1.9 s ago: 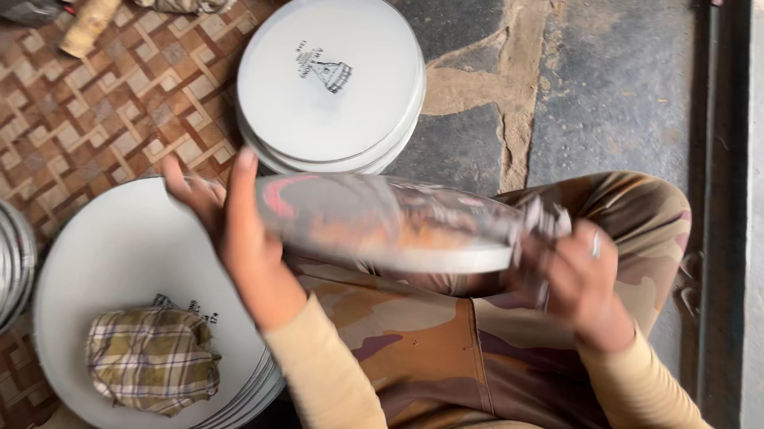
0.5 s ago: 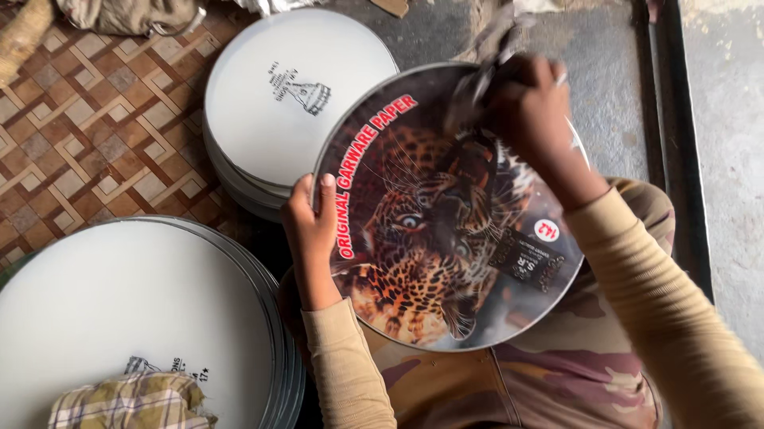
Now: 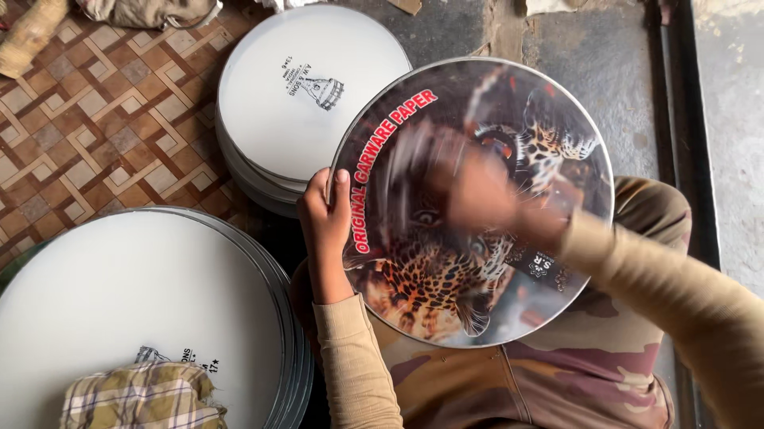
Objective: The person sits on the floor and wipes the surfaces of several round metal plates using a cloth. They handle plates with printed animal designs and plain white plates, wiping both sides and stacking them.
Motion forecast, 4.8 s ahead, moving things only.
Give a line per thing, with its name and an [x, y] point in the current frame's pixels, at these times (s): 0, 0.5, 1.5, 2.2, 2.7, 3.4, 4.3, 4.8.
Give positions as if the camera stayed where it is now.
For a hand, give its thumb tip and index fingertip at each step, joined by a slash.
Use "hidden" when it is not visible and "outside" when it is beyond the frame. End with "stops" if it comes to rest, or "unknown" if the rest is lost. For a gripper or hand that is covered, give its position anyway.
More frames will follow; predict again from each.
leopard-print round plate: [470, 203] [481, 202] [489, 188] [478, 188] [475, 197] [469, 194] [616, 266] [747, 362]
grey wiping cloth: [444, 161] [378, 223] [436, 262] [524, 236] [516, 303] [548, 340] [625, 396] [625, 396]
left hand: [344, 172]/[343, 188] [335, 174]/[345, 172] [375, 170]/[348, 173] [376, 169]/[352, 176] [369, 172]/[348, 178] [362, 178]/[325, 180] [464, 343]/[441, 298] [668, 349]/[670, 355]
right hand: [453, 202]/[439, 187] [417, 242]/[409, 224] [461, 295]/[440, 282] [554, 264]/[540, 247] [532, 335]/[510, 321] [555, 385]/[531, 362] [531, 295]/[532, 233] outside/[647, 261]

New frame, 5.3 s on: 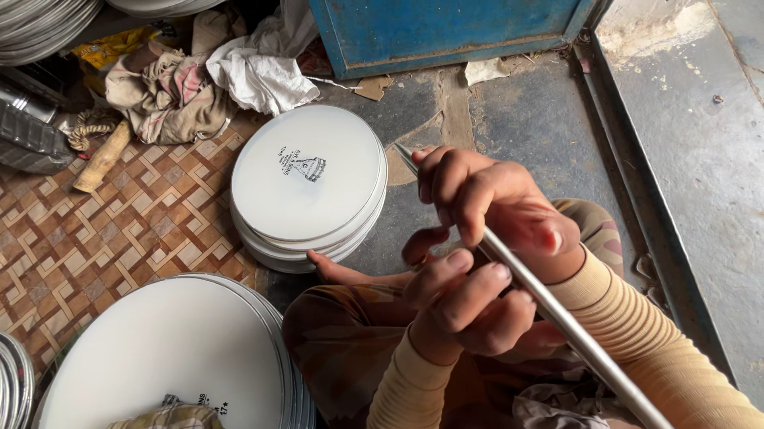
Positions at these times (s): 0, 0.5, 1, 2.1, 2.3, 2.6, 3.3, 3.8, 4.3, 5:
leopard-print round plate: [543, 298] [535, 307] [559, 300] [630, 197] [572, 105] [600, 102] [532, 186] [503, 241] [414, 188] [422, 184]
white round plate with black logo: hidden hidden hidden [349, 315] [249, 223] [263, 154] [280, 184] stops
grey wiping cloth: [559, 409] [559, 409] [559, 409] [559, 409] [559, 409] [559, 409] [559, 409] [559, 409] [518, 401] [379, 218]
left hand: [562, 323]/[522, 306] [551, 359]/[526, 311] [594, 376]/[529, 297] [193, 359]/[195, 357] [113, 311]/[125, 337] [160, 216]/[164, 225] [323, 228]/[356, 220] [361, 237]/[345, 220] [303, 220]/[307, 220] [314, 220]/[311, 219]
right hand: [558, 241]/[471, 242] [559, 236]/[467, 251] [537, 267]/[497, 247] [534, 202]/[539, 212] [518, 201]/[525, 211] [529, 189]/[534, 202] [631, 149]/[612, 165] [662, 195]/[635, 206] [553, 416]/[530, 367] [434, 259]/[414, 198]

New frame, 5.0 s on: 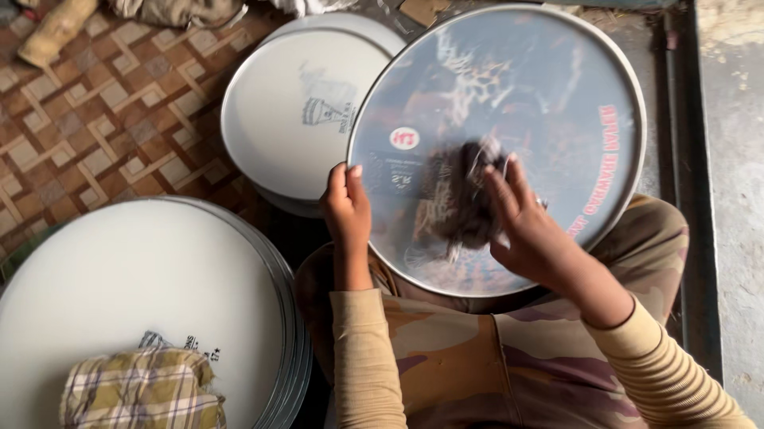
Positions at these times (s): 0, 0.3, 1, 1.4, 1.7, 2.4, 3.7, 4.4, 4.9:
leopard-print round plate: [497, 151] [493, 152] [505, 155] [509, 158] [503, 158] [508, 147] [482, 151] [481, 154] [501, 144]
grey wiping cloth: [468, 193] [425, 214] [452, 97] [410, 198] [431, 102] [405, 275] [572, 158] [571, 187] [586, 59]
left hand: [355, 171]/[349, 168] [354, 168]/[349, 167] [363, 170]/[362, 188] [368, 181]/[362, 170] [371, 186]/[360, 176] [385, 176]/[363, 172] [364, 171]/[344, 191] [342, 176]/[343, 194] [349, 175]/[349, 196]
right hand: [494, 241]/[492, 169] [453, 228]/[444, 214] [462, 113]/[468, 75] [422, 222]/[410, 198] [449, 113]/[444, 91] [430, 263]/[419, 254] [594, 194]/[585, 168] [577, 218]/[580, 198] [594, 106]/[593, 83]

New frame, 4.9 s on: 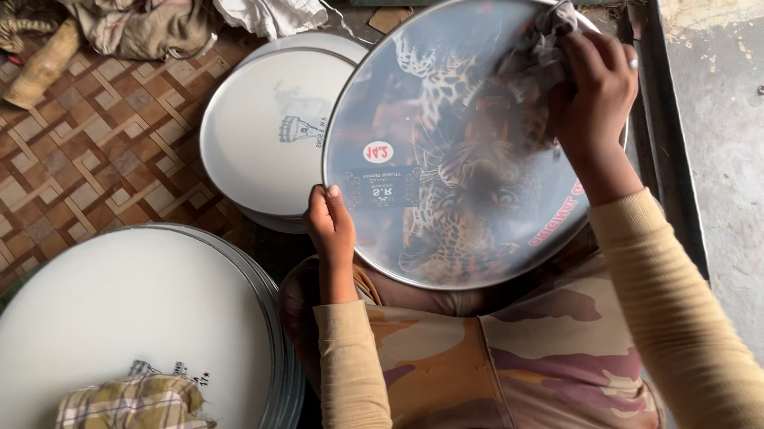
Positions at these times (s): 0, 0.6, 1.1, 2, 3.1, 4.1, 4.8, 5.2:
leopard-print round plate: [475, 141] [465, 162] [276, 90] hidden hidden hidden hidden hidden
white round plate with black logo: [282, 132] [282, 132] [282, 132] [282, 132] [330, 89] [437, 170] stops
grey wiping cloth: [543, 50] [489, 187] [461, 197] [473, 173] [532, 140] [357, 249] [369, 239] [406, 267]
left hand: [331, 186]/[334, 206] [358, 202]/[350, 189] [270, 241]/[269, 238] outside [239, 183]/[243, 186] [294, 163]/[309, 156] [302, 154]/[314, 172] [309, 157]/[313, 169]
right hand: [561, 93]/[556, 71] [518, 196]/[510, 175] [472, 212]/[465, 183] [479, 177]/[485, 156] [529, 141]/[536, 137] [373, 229]/[362, 218] [377, 245]/[361, 234] [435, 252]/[424, 246]

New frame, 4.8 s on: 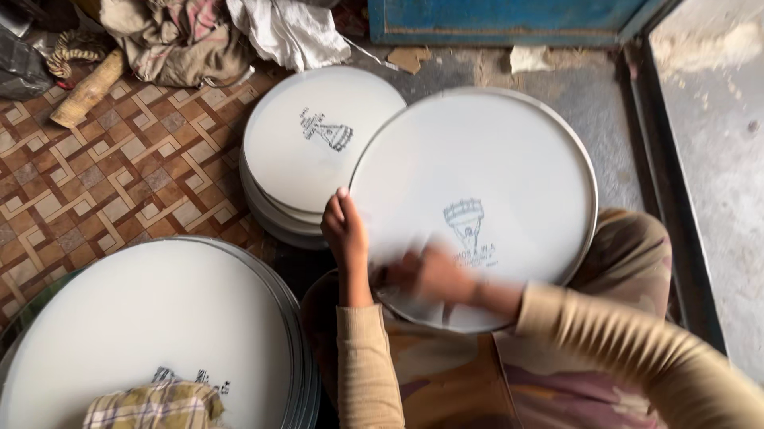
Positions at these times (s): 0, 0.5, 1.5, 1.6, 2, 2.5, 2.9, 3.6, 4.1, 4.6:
white round plate with black logo: [473, 210] [465, 209] [457, 207] [459, 211] [457, 212] [460, 214] [465, 222] [480, 210] [477, 209] [473, 218]
grey wiping cloth: [396, 276] [433, 307] [519, 143] [476, 219] [494, 120] [403, 193] [401, 288] [398, 229] [451, 200] [437, 215]
left hand: [343, 191]/[350, 209] [348, 195]/[349, 206] [344, 199]/[344, 204] [346, 197]/[345, 201] [358, 197]/[348, 208] [367, 203]/[347, 206] [360, 204]/[348, 204] [368, 204]/[357, 202] [373, 202]/[359, 205] [380, 201]/[361, 207]
right hand: [404, 283]/[389, 271] [462, 293]/[451, 286] [532, 165]/[520, 158] [491, 232]/[474, 223] [497, 151]/[486, 140] [434, 211]/[415, 194] [422, 299]/[403, 274] [415, 234]/[399, 219] [457, 229]/[450, 214] [436, 221]/[418, 202]

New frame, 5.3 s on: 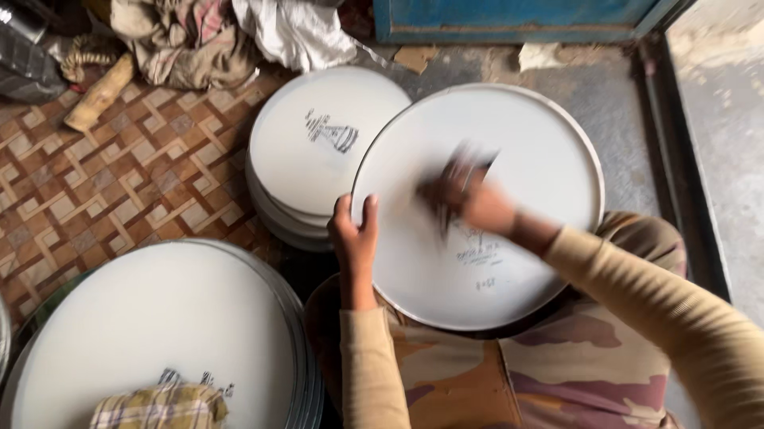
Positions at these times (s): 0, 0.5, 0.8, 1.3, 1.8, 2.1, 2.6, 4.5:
white round plate with black logo: [479, 207] [468, 203] [427, 154] [471, 233] [445, 224] [465, 202] [473, 205] [480, 205]
grey wiping cloth: [451, 188] [459, 275] [561, 203] [569, 211] [491, 247] [461, 246] [425, 278] [465, 216]
left hand: [375, 196]/[360, 200] [376, 198]/[353, 204] [344, 244]/[327, 260] [509, 314]/[508, 295] [349, 186]/[335, 195] [358, 171]/[348, 174] [369, 181]/[363, 170] [350, 193]/[370, 168]
right hand: [458, 200]/[438, 190] [456, 311]/[440, 302] [575, 205]/[580, 190] [569, 210]/[576, 193] [477, 270]/[464, 259] [452, 277]/[431, 266] [426, 282]/[405, 269] [457, 230]/[434, 216]

